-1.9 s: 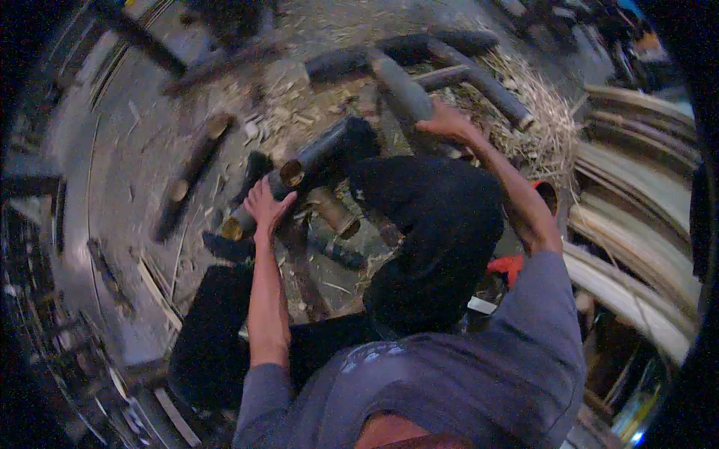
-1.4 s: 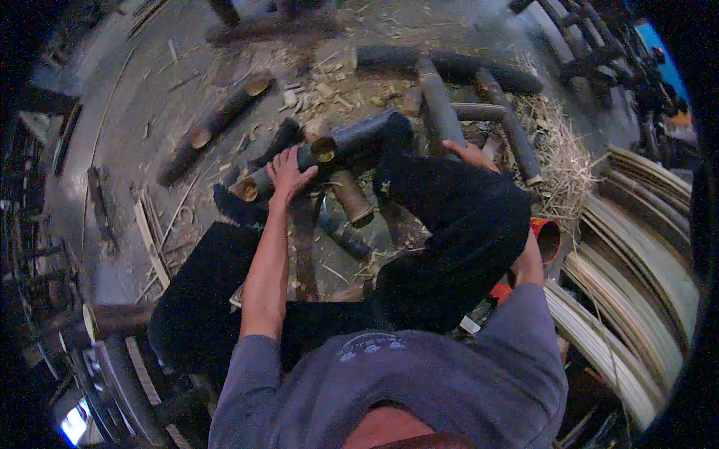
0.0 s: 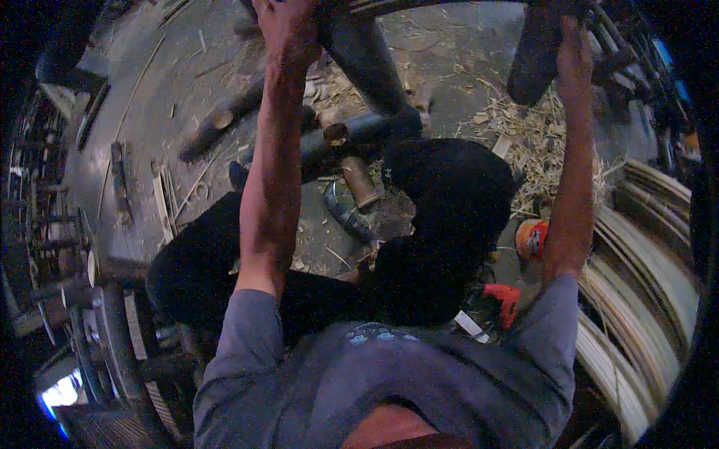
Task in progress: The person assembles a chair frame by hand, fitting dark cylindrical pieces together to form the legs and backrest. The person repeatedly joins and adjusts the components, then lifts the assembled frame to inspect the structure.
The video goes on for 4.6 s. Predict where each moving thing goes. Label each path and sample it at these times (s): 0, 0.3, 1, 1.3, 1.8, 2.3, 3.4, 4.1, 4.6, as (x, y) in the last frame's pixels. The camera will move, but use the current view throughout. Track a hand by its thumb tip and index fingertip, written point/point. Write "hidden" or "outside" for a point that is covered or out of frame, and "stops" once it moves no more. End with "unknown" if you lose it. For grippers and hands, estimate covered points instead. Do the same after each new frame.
dark bamboo frame with two legs and a crossbar: (421, 6) (392, 51) (354, 67) (362, 70) (348, 73) (374, 76) (379, 62) (344, 92) (349, 85)
left hand: outside (274, 55)/(267, 47) (284, 76)/(265, 74) (304, 84)/(262, 83) (302, 79)/(255, 84) (322, 92)/(273, 94) (362, 91)/(341, 86) (289, 123)/(284, 122) (282, 128)/(279, 127)
right hand: (567, 28)/(557, 18) (480, 64)/(481, 53) (429, 55)/(425, 50) (423, 55)/(420, 49) (421, 63)/(420, 55) (431, 69)/(431, 59) (439, 14)/outside (414, 31)/(421, 26) (422, 19)/(417, 26)

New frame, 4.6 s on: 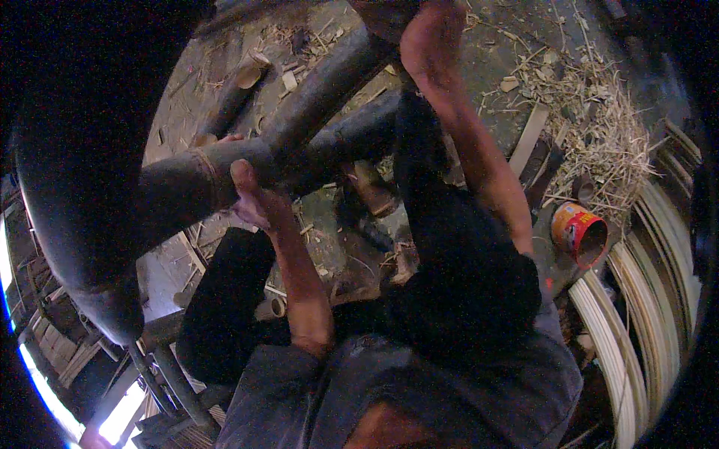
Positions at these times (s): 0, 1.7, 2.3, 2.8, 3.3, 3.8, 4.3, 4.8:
dark bamboo frame with two legs and a crossbar: (326, 90) (519, 36) (499, 31) (492, 33) stops
thick dark bamboo pole with two holes: (331, 146) (331, 146) (320, 153) (325, 152) (327, 151) (325, 141) (326, 136) (328, 132)
carving knife with a thick black handle: (368, 230) (368, 230) (368, 230) (368, 230) (361, 245) (646, 284) (587, 246) (584, 234)
left hand: (259, 168)/(259, 156) (303, 169)/(285, 142) (318, 170)/(299, 141) (319, 156)/(304, 137) (322, 160)/(304, 137) (313, 157)/(296, 130) (308, 158)/(292, 128) (310, 158)/(291, 127)
right hand: outside (570, 72)/(562, 68) (535, 61)/(529, 63) (378, 220)/(373, 209) (366, 252)/(350, 229) (638, 308)/(652, 287) (591, 258)/(600, 247) (587, 238)/(596, 233)

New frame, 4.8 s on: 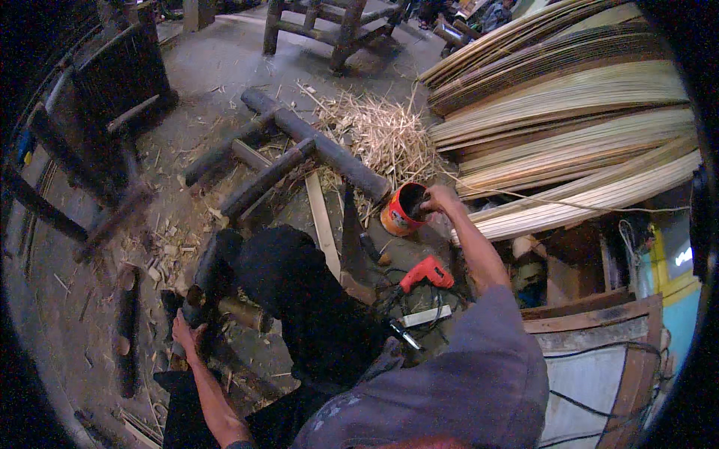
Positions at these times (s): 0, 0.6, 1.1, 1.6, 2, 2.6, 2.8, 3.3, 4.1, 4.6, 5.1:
thick dark bamboo pole with two holes: (199, 292) (203, 292) (181, 312) stops
carving knife with a thick black handle: (420, 207) (306, 76) (157, 265) (172, 292) (189, 260) (185, 267) (189, 261) (173, 283) (172, 325) (177, 264) (177, 273)
left hand: (204, 325)/(178, 307) (212, 310)/(189, 299) (148, 289)/(158, 279) (138, 292)/(147, 286) (167, 237)/(171, 235) (158, 233)/(164, 231) (178, 223)/(184, 218) (155, 244)/(159, 240) (157, 336)/(161, 330) (170, 236)/(169, 228) (163, 237)/(166, 235)
right hand: (423, 206)/(426, 196) (333, 37)/(316, 54) (138, 248)/(152, 261) (147, 290)/(160, 278) (167, 250)/(172, 240) (167, 241)/(174, 232) (184, 235)/(190, 224) (161, 254)/(167, 245) (172, 333)/(171, 324) (162, 249)/(177, 241) (168, 245)/(176, 254)

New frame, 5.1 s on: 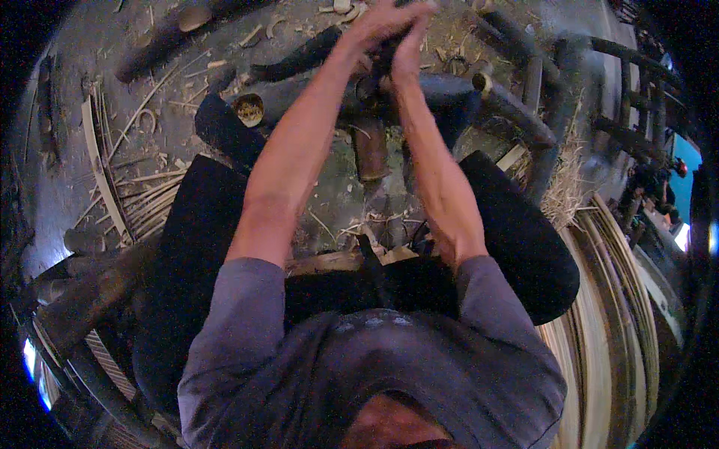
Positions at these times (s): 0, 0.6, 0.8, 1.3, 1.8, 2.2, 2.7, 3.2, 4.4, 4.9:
dark bamboo frame with two legs and a crossbar: (532, 84) (532, 84) (532, 84) (532, 84) (532, 84) (532, 84) (532, 84) (532, 84) (537, 83) (603, 68)
thick dark bamboo pole with two holes: (362, 97) (362, 97) (362, 97) (362, 97) (360, 96) (365, 93) (365, 80) (341, 49) (353, 91) (392, 171)
carving knife with a thick black handle: (388, 47) (321, 57) (379, 26) (426, 88) (447, 61) (430, 154) (331, 187) (344, 207) stops
left hand: (424, 7)/(418, 5) (297, 34)/(293, 37) outside (472, 77)/(471, 71) (361, 76)/(355, 60) (333, 79)/(327, 47) (304, 103)/(302, 57) (277, 72)/(276, 36) (308, 119)/(301, 77) (543, 65)/(534, 48)
right hand: (415, 17)/(391, 23) (310, 45)/(307, 43) (375, 12)/outside (454, 79)/(456, 85) (468, 41)/(478, 48) (419, 143)/(453, 132) (310, 178)/(325, 145) (560, 391)/(581, 366) (522, 95)/(542, 87) (607, 149)/(612, 75)

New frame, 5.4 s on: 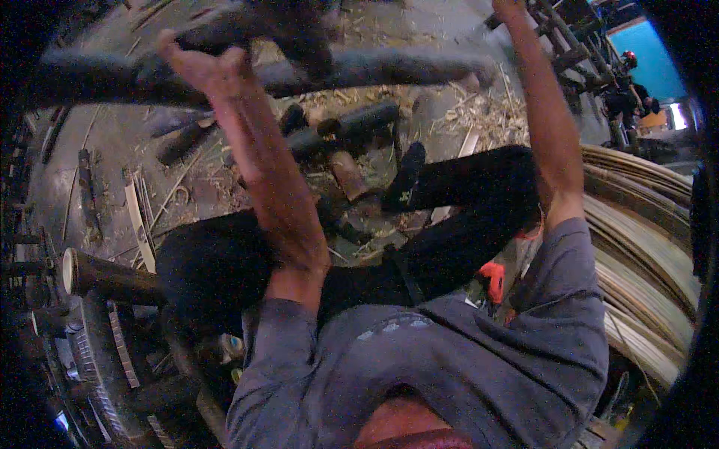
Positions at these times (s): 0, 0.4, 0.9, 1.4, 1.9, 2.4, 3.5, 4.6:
dark bamboo frame with two legs and a crossbar: (219, 34) (187, 54) (144, 91) (153, 88) (177, 69) (224, 84) (255, 110) (255, 114)
thick dark bamboo pole with two holes: (326, 131) (326, 131) (326, 131) (334, 114) (476, 88) (577, 67) (579, 46) (605, 25)
left hand: (170, 31)/(189, 13) (149, 46)/(163, 32) (113, 80)/(116, 85) (135, 63)/(120, 86) (209, 52)/(147, 66) (252, 80)/(205, 67) (287, 102)/(248, 95) (248, 101)/(248, 116)
right hand: (441, 1)/(439, 3) (412, 85)/(405, 92) (403, 145)/(417, 124) (355, 144)/(339, 112) (507, 113)/(502, 80) (511, 109)/(527, 114) (534, 62)/(549, 61) (533, 21)/(539, 15)

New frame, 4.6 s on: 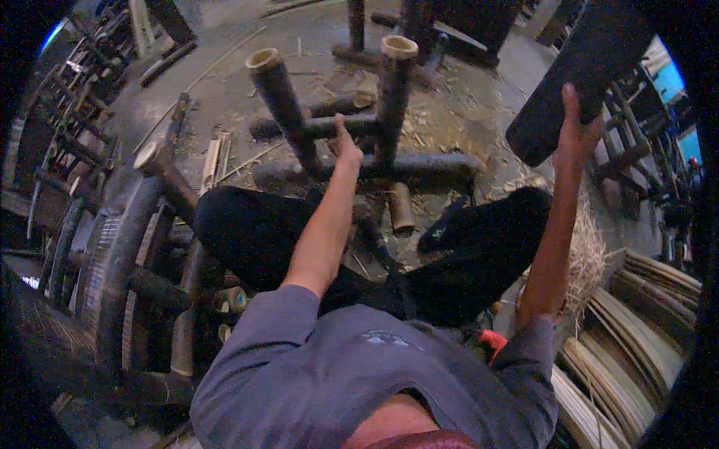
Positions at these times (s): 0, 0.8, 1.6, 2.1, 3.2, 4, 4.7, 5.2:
thick dark bamboo pole with two holes: (590, 62) (382, 43) (302, 21) (297, 46) (316, 23) (299, 33) (303, 45) (303, 43)
left hand: (338, 114)/(335, 127) (360, 74)/(357, 68) (272, 49)/(278, 2) (271, 69)/(278, 19) (324, 33)/outside (310, 40)/outside (305, 48)/(320, 8) (309, 41)/(316, 7)
right hand: (566, 87)/(579, 84) (372, 113)/(397, 99) outside (443, 8)/(420, 7) (411, 45)/(399, 46) (452, 60)/(437, 55) (367, 3)/(377, 1) (353, 8)/(350, 3)

